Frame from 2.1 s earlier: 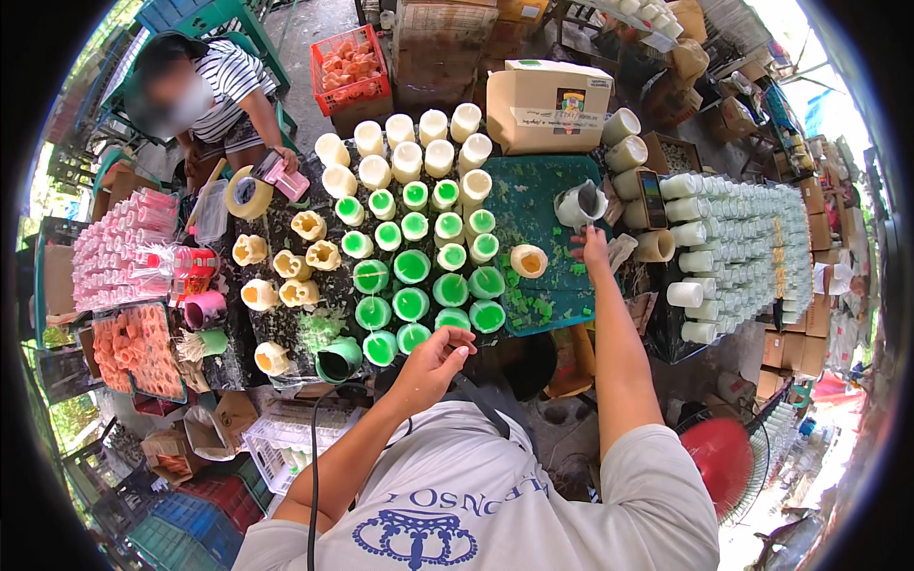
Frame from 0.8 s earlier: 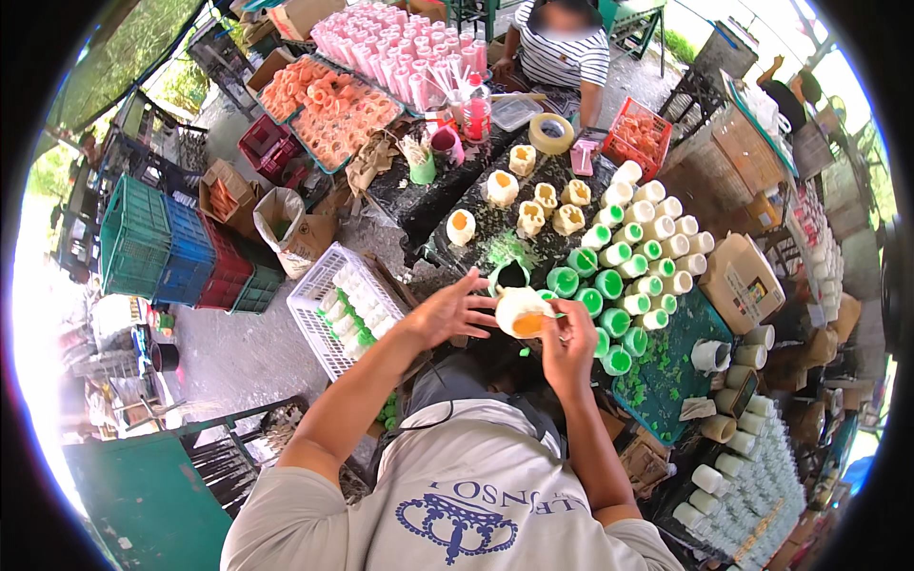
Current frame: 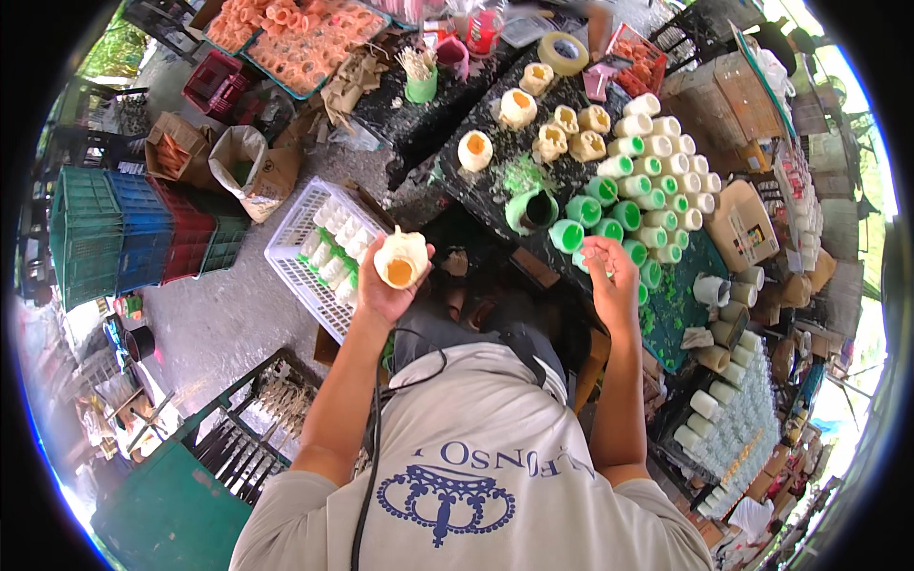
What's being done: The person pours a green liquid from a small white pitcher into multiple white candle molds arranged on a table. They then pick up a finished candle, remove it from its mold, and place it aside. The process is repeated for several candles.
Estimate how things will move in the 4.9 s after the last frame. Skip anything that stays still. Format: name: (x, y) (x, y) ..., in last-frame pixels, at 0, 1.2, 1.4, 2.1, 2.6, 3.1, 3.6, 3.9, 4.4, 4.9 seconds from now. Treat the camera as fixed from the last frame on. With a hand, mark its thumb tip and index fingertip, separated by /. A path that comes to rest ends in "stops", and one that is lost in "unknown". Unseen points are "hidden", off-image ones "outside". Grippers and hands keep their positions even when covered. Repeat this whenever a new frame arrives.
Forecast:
cream rubber candle mold: (401, 260) (381, 312) (376, 301) (496, 308) (477, 338) (474, 330) (478, 324) (461, 359) (534, 361) (616, 320)
thin pale sticks: hidden (434, 71) (462, 66) (565, 383) (505, 333) hidden hidden hidden hidden (619, 364)
small green wax piece: hidden hidden hidden hidden hidden (475, 300) (474, 299) (481, 336) (584, 354) hidden
left hand: (377, 236)/(407, 236) (351, 303)/(380, 285) (346, 288)/(375, 273) (482, 285)/(496, 282) (464, 322)/(473, 321) (465, 314)/(472, 321) (469, 307)/(475, 314) (456, 341)/(463, 345) (532, 325)/(538, 338) (623, 296)/(617, 297)
right hand: (588, 249)/(586, 243) (434, 64)/(440, 64) (471, 59)/(475, 58) (585, 349)/(579, 346) (499, 328)/(502, 329) (470, 307)/(480, 302) (469, 298)/(476, 297) (484, 332)/(480, 337) (591, 352)/(585, 351) (644, 332)/(638, 334)

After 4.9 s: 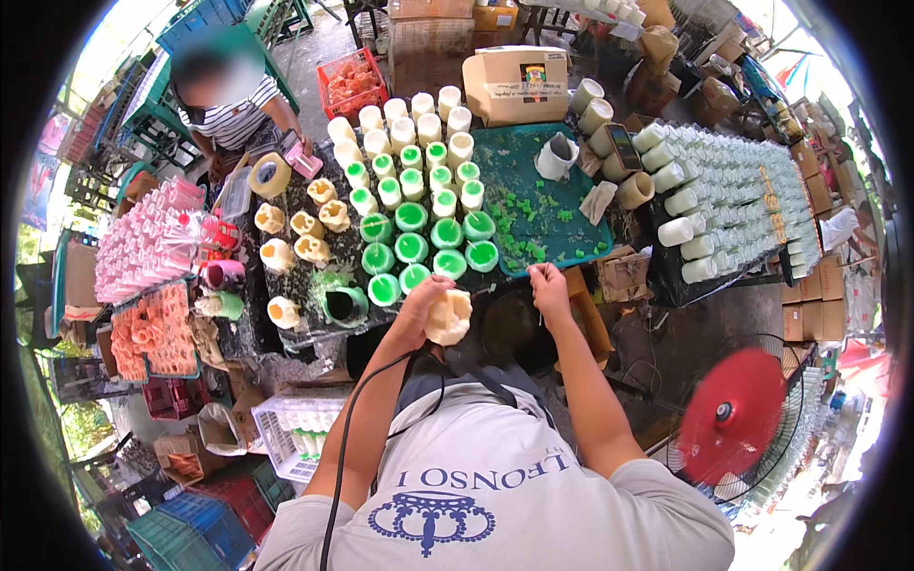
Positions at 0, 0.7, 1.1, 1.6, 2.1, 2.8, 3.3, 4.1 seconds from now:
cream rubber candle mold: (448, 315) (410, 258) (380, 236) (367, 236) (374, 227) (375, 228) (386, 229) (387, 239)
thin pale sticks: (541, 311) (443, 250) (392, 230) (385, 235) (402, 223) (392, 231) (398, 231) (488, 194)
left hand: (446, 285)/(452, 286) (426, 273)/(422, 233) (404, 254)/(385, 211) (390, 254)/(373, 195) (397, 244)/(380, 190) (398, 243)/(385, 194) (407, 245)/(396, 199) (360, 212)/(372, 218)
right hand: (531, 266)/(529, 272) (438, 247)/(434, 241) (399, 234)/(403, 222) (386, 234)/(388, 226) (399, 226)/(398, 220) (391, 231)/(392, 223) (396, 234)/(394, 229) (458, 197)/(467, 189)

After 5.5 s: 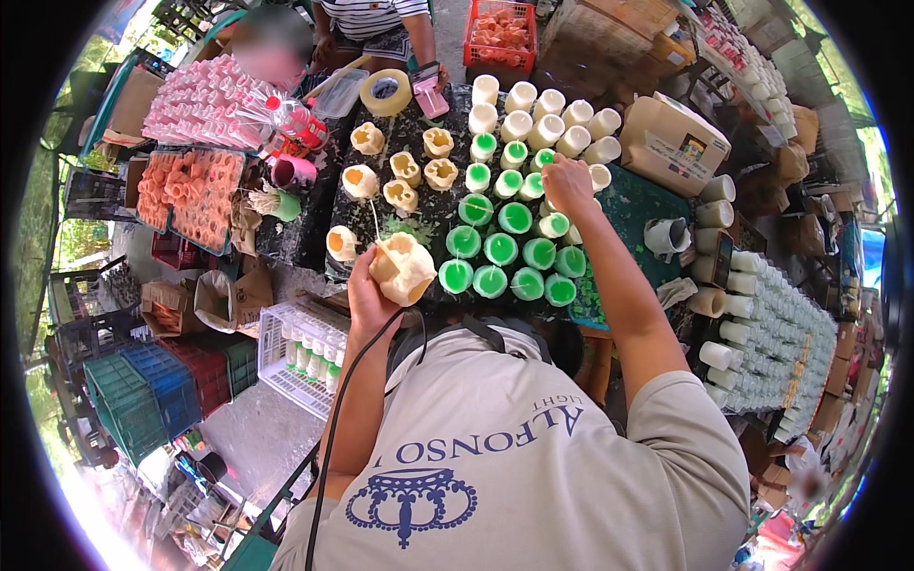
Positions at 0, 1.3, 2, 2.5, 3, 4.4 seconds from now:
cream rubber candle mold: (403, 268) (405, 254) (386, 256) (398, 248) (436, 237) (617, 299)
thin pale sticks: hidden hidden hidden hidden (540, 241) (632, 348)
left hand: (368, 248)/(398, 237) (373, 238)/(397, 229) (359, 244)/(381, 234) (368, 234)/(391, 225) (402, 218)/(425, 214) (593, 253)/(608, 274)
right hand: (548, 177)/(547, 180) (502, 186)/(508, 182) (516, 174)/(520, 173) (520, 190)/(528, 189) (531, 245)/(537, 243) (603, 307)/(605, 307)

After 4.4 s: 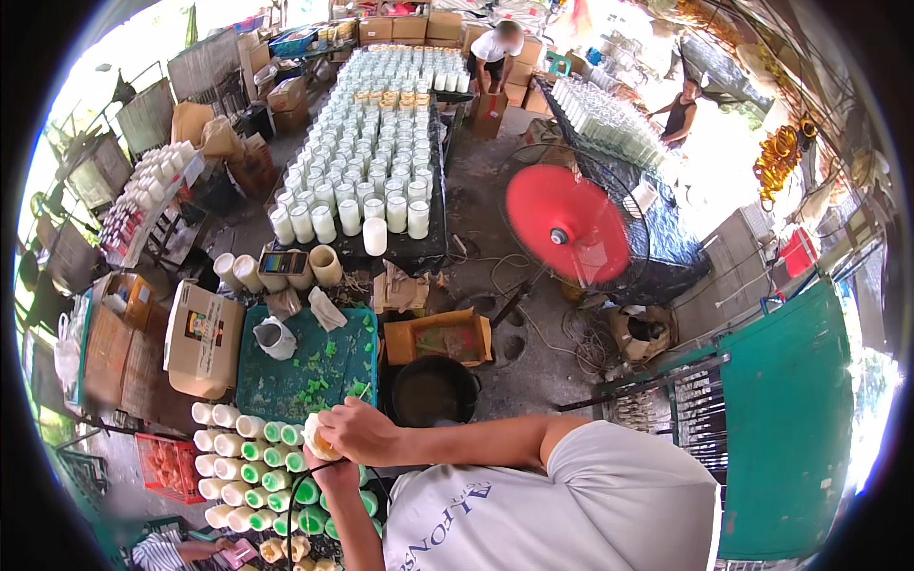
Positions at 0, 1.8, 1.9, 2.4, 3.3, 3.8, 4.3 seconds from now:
cream rubber candle mold: (320, 435) outside outside (317, 558) stops
cream rubber candle mold: outside outside outside outside outside outside (286, 490)
thin pale sticks: (363, 394) hidden hidden hidden (354, 430) (337, 456) hidden
left hand: (302, 438)/(315, 417) outside/(310, 568) outside (322, 550)/(319, 540) outside outside (299, 496)/(267, 495)
right hand: (332, 442)/(332, 440) (327, 457)/(332, 457) (328, 456)/(334, 457) (342, 430)/(347, 430) (352, 428)/(358, 426) (335, 466)/(335, 461) (286, 461)/(289, 461)

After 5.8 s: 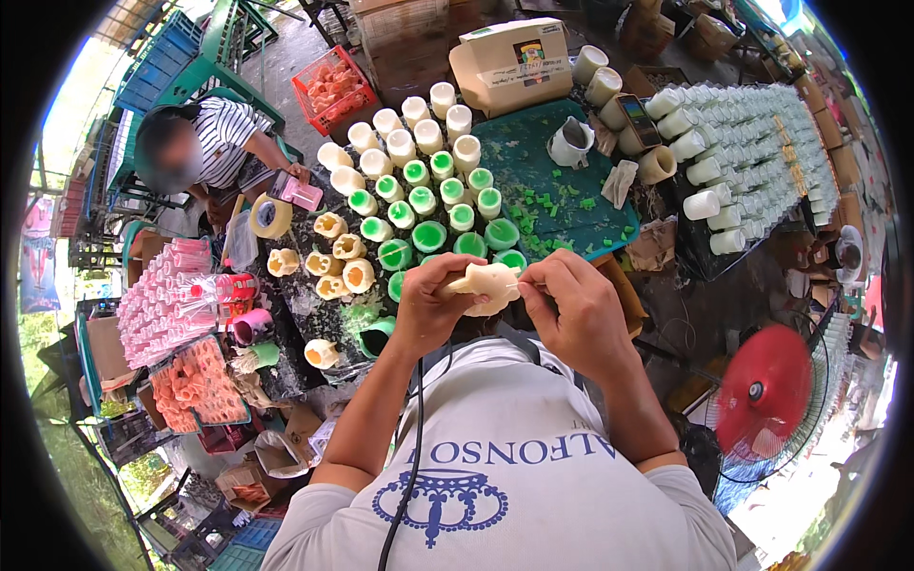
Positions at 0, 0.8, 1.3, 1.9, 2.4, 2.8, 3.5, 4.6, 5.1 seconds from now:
cream rubber candle mold: (488, 287) (477, 283) (489, 287) (481, 287) (452, 298) (390, 301) (337, 306) (328, 307) (312, 316)
thin pale sticks: (520, 283) hidden hidden hidden hidden hidden hidden (316, 286) (308, 298)
left hand: (484, 299)/(482, 263) (489, 313)/(475, 257) (501, 314)/(498, 263) (497, 313)/(490, 265) (487, 316)/(470, 268) (397, 278)/(379, 263) (339, 276)/(354, 254) (296, 306)/(310, 273) (292, 311)/(301, 292)
right hand: (526, 287)/(533, 282) (504, 293)/(505, 282) (508, 301)/(515, 296) (499, 297)/(508, 289) (491, 299)/(491, 289) (410, 259)/(395, 238) (366, 301)/(363, 296) (368, 306)/(368, 291) (383, 323)/(378, 318)

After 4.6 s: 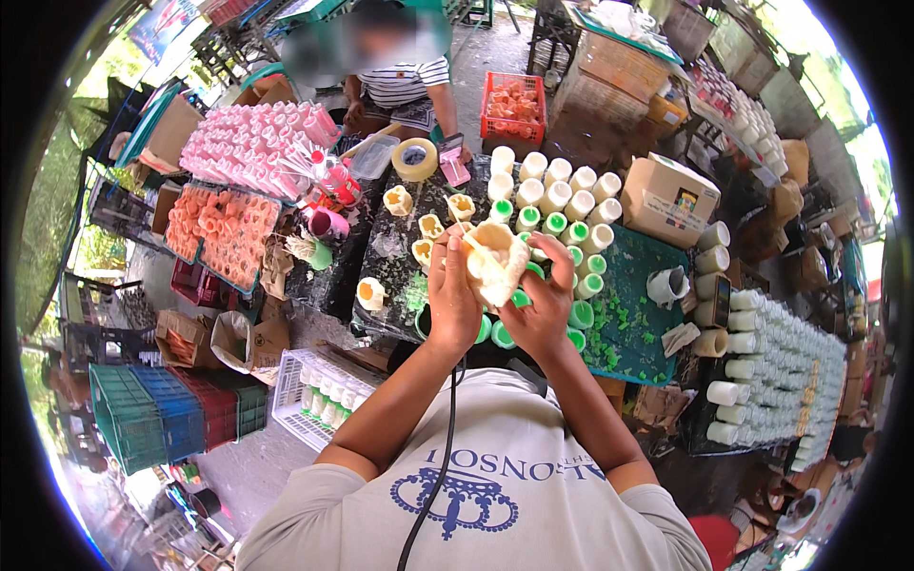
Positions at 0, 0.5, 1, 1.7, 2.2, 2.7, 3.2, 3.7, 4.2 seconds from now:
cream rubber candle mold: (494, 263) (458, 259) (386, 257) (393, 242) (398, 232) stops
cream rubber candle mold: (371, 293) (371, 293) (371, 293) (371, 293) (373, 289) (373, 286) (449, 257) (623, 304) (616, 298)
thin pale sticks: (471, 241) (442, 243) hidden hidden hidden hidden hidden hidden hidden
left hand: (446, 241)/(471, 229) (422, 242)/(439, 235) (373, 246)/(390, 245) (397, 223)/(371, 224) (373, 285)/(346, 265) (371, 295)/(358, 275) (426, 266)/(415, 233) (587, 307)/(596, 273) (582, 299)/(582, 267)
right hand: (499, 287)/(512, 277) (493, 308)/(495, 301) (548, 326)/(546, 313) (589, 370)/(589, 365) (605, 372)/(603, 373) (611, 346)/(609, 347) (653, 348)/(652, 354) (678, 366)/(678, 372) (678, 375)/(678, 372)

